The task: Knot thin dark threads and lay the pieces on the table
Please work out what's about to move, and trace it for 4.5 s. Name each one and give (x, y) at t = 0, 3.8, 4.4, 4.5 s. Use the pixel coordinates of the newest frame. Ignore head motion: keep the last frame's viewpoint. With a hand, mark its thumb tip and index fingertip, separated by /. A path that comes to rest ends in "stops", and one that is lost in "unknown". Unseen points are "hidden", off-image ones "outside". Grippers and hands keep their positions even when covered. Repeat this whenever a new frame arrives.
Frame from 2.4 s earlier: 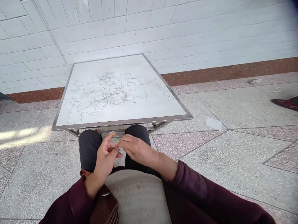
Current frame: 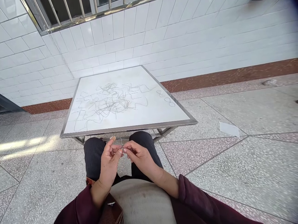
thin dark thread: (122, 146) hidden (167, 87) (167, 87)
thin dark thread: (141, 101) (145, 105) (130, 128) (129, 129)
right hand: (124, 149)/(124, 151) (147, 105)/(146, 105) (139, 127)/(137, 129) (138, 129)/(137, 131)

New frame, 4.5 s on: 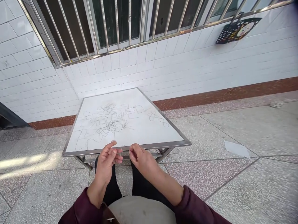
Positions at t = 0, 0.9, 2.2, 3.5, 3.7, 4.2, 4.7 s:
thin dark thread: (124, 151) (120, 155) (119, 157) (118, 159) (119, 159) (117, 158) (116, 155)
left hand: (117, 150)/(116, 142) (118, 154)/(117, 148) (120, 164)/(112, 145) (113, 163)/(114, 155) (114, 163)/(119, 157) (113, 160)/(114, 152) (112, 155)/(103, 139)
right hand: (132, 151)/(131, 153) (129, 159)/(121, 152) (123, 155)/(119, 154) (120, 161)/(117, 162) (121, 160)/(118, 162) (121, 159)/(119, 162) (120, 157)/(119, 160)

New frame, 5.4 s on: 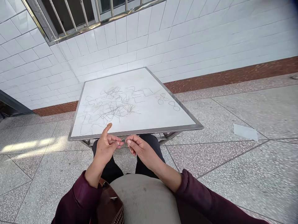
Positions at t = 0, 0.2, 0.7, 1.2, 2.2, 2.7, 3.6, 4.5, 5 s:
left hand: (121, 140)/(110, 125) (121, 140)/(109, 125) (119, 137)/(108, 123) (119, 137)/(110, 125) (119, 141)/(119, 126) (118, 146)/(125, 128) (124, 144)/(130, 128) (124, 148)/(118, 135) (127, 150)/(120, 136)
right hand: (126, 140)/(127, 143) (126, 142)/(125, 145) (129, 139)/(128, 142) (131, 137)/(130, 140) (127, 141)/(125, 143) (124, 146)/(123, 146) (127, 140)/(127, 142) (126, 141)/(127, 143) (126, 143)/(126, 144)

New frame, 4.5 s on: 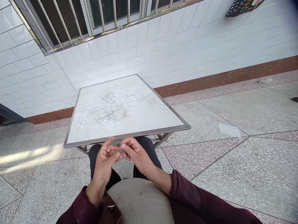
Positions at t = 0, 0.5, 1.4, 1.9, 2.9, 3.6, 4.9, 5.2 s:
thin dark thread: (118, 147) (117, 147) (118, 148) (121, 155) (119, 156) (121, 158) (113, 153) (108, 148)
left hand: (120, 151)/(113, 138) (122, 153)/(116, 140) (120, 152)/(113, 139) (122, 157)/(117, 141) (121, 161)/(116, 142) (124, 165)/(121, 146) (114, 154)/(108, 141) (108, 149)/(100, 139)
right hand: (121, 144)/(122, 146) (121, 145)/(121, 147) (123, 143)/(122, 148) (122, 147)/(120, 152) (121, 152)/(120, 153) (120, 152)/(120, 157) (118, 156)/(122, 160) (117, 156)/(118, 155)

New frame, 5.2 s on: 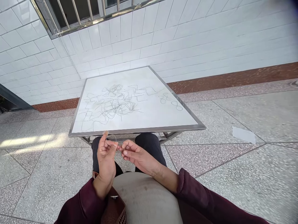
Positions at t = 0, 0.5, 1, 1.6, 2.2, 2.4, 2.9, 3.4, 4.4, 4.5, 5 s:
thin dark thread: (115, 141) (119, 143) (119, 142) (119, 142) (122, 144) (121, 144) (123, 142) stops
left hand: (116, 142)/(107, 131) (119, 144)/(111, 132) (117, 143)/(111, 133) (117, 142)/(110, 133) (125, 148)/(116, 133) (125, 148)/(117, 135) (124, 148)/(119, 136) (124, 147)/(117, 135) (125, 147)/(122, 138) stops
right hand: (124, 150)/(124, 149) (124, 146)/(126, 148) (125, 141)/(125, 147) (125, 148)/(122, 147) (124, 145)/(122, 146) (123, 145)/(123, 148) (125, 142)/(126, 144) (124, 145)/(125, 147) stops

